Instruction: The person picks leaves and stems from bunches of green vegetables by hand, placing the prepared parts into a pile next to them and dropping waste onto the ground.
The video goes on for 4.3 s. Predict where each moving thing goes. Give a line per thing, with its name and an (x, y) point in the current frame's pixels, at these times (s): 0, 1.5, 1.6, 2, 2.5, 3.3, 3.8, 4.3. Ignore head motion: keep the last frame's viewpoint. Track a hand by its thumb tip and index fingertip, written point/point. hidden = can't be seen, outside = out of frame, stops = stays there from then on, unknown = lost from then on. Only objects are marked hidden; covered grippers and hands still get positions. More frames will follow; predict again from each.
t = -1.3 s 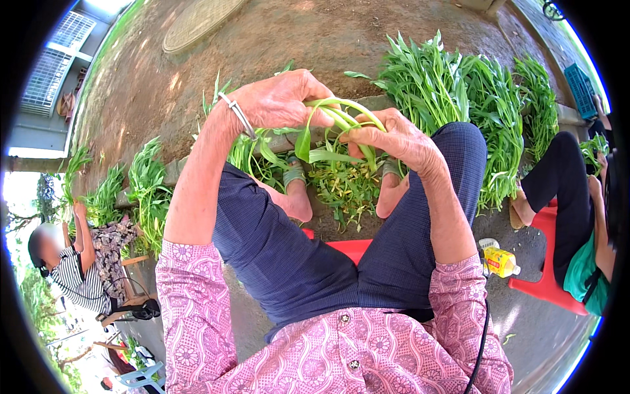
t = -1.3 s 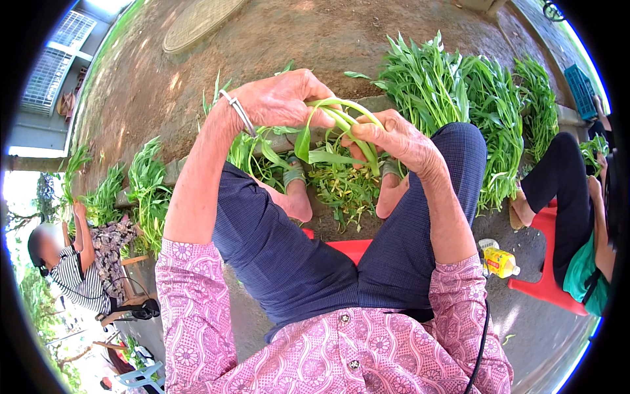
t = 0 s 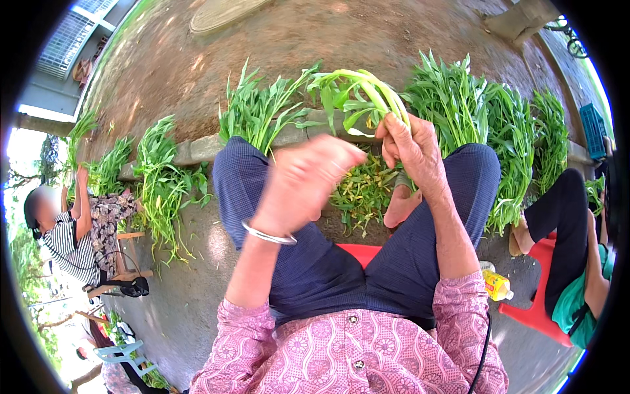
bunch of water spinach: (372, 91) (288, 107) (288, 103) (322, 108) (327, 105) (290, 119) (277, 114) (287, 119)
left hand: (333, 148)/(341, 131) (283, 90)/(307, 91) (288, 92)/(308, 93) (333, 110)/(343, 115) (334, 108)/(345, 114) (282, 95)/(300, 91) (261, 94)/(280, 85) (274, 93)/(296, 90)
right hand: (387, 118)/(381, 140) (334, 177)/(339, 162) (334, 177)/(337, 152) (346, 132)/(341, 131) (351, 135)/(348, 147) (389, 150)/(388, 146) (398, 140)/(398, 140) (382, 131)/(377, 144)

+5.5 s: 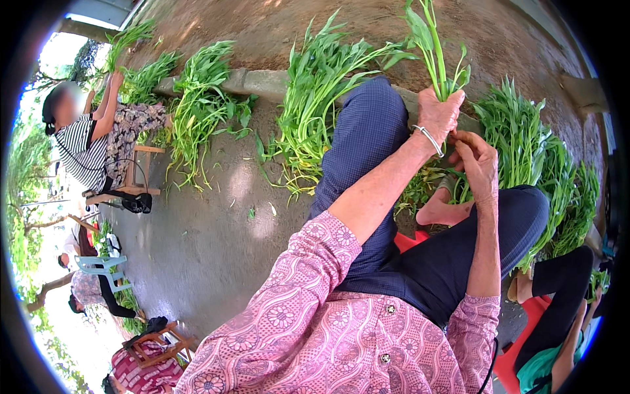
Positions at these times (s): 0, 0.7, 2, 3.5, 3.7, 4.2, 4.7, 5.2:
bunch of water spinach: (441, 91) (465, 109) (473, 119) (460, 117) (455, 115) (452, 110) (457, 102) (440, 87)
left hand: (463, 93)/(458, 100) (481, 110)/(475, 118) (485, 111)/(489, 124) (470, 107)/(477, 108) (466, 105)/(471, 105) (463, 102)/(466, 98) (470, 115)/(469, 107) (454, 95)/(455, 90)
right hand: (460, 139)/(454, 138) (468, 150)/(462, 145) (479, 146)/(475, 145) (470, 148)/(463, 146) (474, 146)/(470, 139) (460, 149)/(456, 143) (468, 139)/(468, 146) (490, 144)/(483, 142)

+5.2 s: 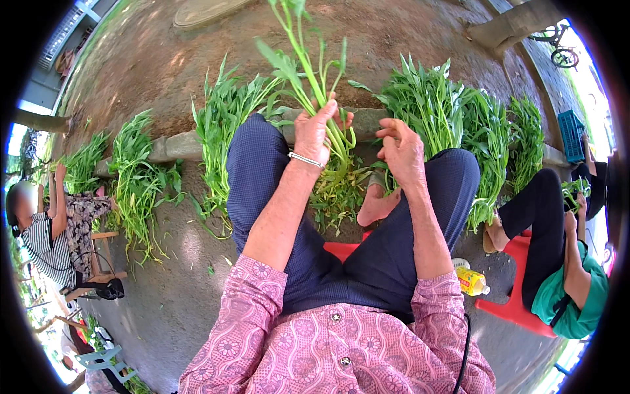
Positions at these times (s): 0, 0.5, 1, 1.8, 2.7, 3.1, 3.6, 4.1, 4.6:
bunch of water spinach: (319, 100) (322, 108) (335, 118) (318, 115) (319, 103) (310, 109) (350, 103) (498, 58) (486, 111)
left hand: (334, 102)/(335, 96) (326, 98)/(330, 94) (342, 108)/(346, 103) (319, 100)/(324, 99) (324, 103)/(331, 96) (308, 100)/(318, 96) (312, 98)/(325, 108) (316, 110)/(326, 112) (321, 118)/(327, 120)
right hand: (386, 131)/(381, 132) (360, 144)/(351, 133) (355, 139)/(350, 140) (340, 146)/(334, 139) (340, 149)/(345, 129) (344, 154)/(351, 128) (374, 123)/(366, 118) (496, 52)/(492, 48) (487, 117)/(489, 109)

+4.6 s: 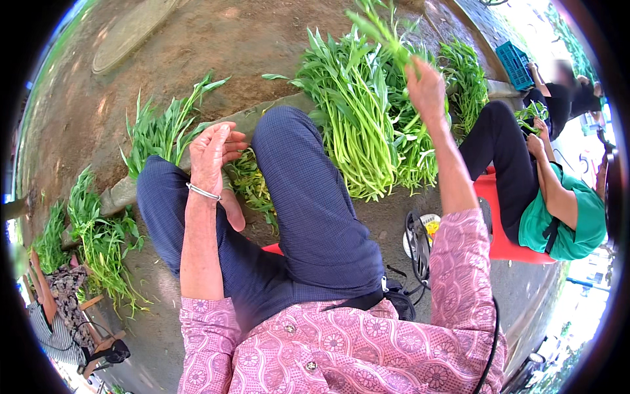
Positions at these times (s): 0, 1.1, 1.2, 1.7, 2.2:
bunch of water spinach: (406, 61) (377, 114) (376, 115) (374, 112) hidden
left hand: (225, 127)/(233, 126) (239, 132)/(245, 132) (241, 132)/(247, 131) (244, 134)/(247, 134) (247, 136)/(251, 135)
right hand: (407, 67)/(408, 58) (380, 136)/(384, 133) (379, 137)/(382, 134) (378, 138)/(388, 130) (362, 147)/(380, 133)

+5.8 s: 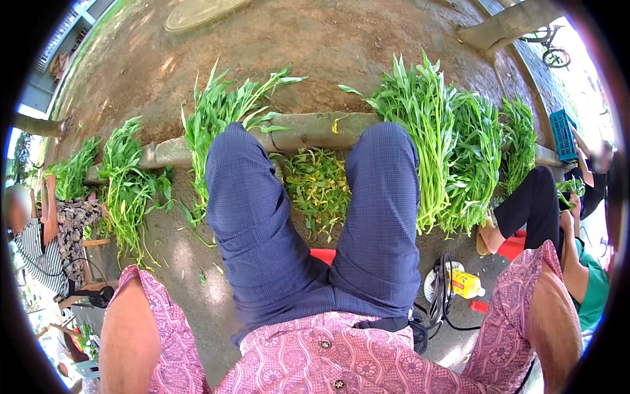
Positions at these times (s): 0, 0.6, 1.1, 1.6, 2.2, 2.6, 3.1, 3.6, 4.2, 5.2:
bunch of water spinach: hidden hidden hidden hidden hidden hidden hidden (223, 162) (227, 159) (198, 150)
right hand: outside/(461, 336) outside/(480, 327) (493, 84)/(456, 55) (354, 140)/(349, 136) (348, 155)/(346, 148) (347, 157)/(345, 151) (344, 159)/(342, 153) (343, 162)/(342, 155) (336, 166)/(335, 160) (335, 169)/(332, 161)

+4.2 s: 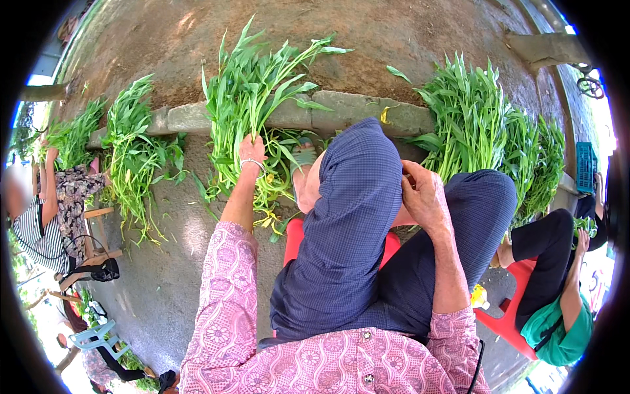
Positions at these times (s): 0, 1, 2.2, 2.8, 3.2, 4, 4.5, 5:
bunch of water spinach: (253, 130) (221, 121) (121, 63) (365, 84) (390, 112) (394, 119) (365, 110) (373, 117)
left hand: (258, 135)/(255, 131) (228, 120)/(231, 126) (115, 40)/(138, 37) (376, 78)/(381, 87) (397, 112)/(401, 120) (403, 126)/(406, 123) (366, 90)/(373, 94) (384, 107)/(382, 101)
right hand: (398, 175)/(396, 167) (397, 179)/(393, 167) (412, 164)/(406, 155) (460, 147)/(452, 136) (417, 162)/(421, 131) (462, 141)/(475, 122) (422, 170)/(416, 160) (418, 174)/(411, 162)

